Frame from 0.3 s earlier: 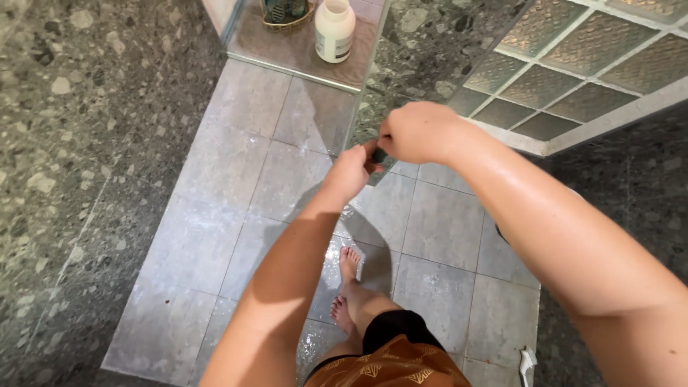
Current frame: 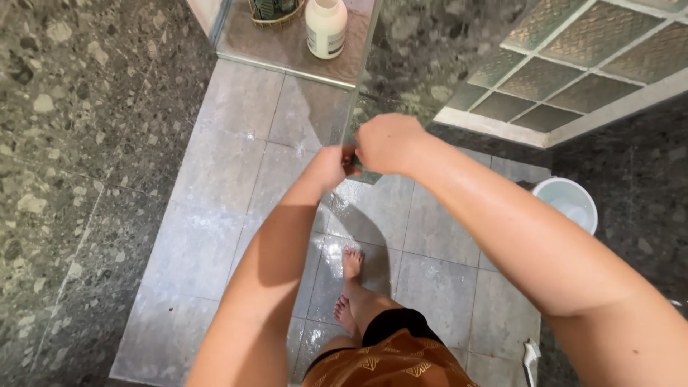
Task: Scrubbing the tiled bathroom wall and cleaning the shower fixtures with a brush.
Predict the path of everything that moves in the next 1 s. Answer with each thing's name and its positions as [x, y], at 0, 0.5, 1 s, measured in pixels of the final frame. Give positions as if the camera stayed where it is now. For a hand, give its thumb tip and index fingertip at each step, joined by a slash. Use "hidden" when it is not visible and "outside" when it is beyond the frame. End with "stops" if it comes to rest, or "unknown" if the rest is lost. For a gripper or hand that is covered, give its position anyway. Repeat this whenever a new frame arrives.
long-handled dark scrub brush: [351, 161] [310, 141] [284, 146]
left hand: [357, 173]/[359, 158] [327, 124]/[324, 111] [344, 151]/[351, 144]
right hand: [361, 157]/[372, 153] [326, 101]/[326, 96] [327, 129]/[334, 130]

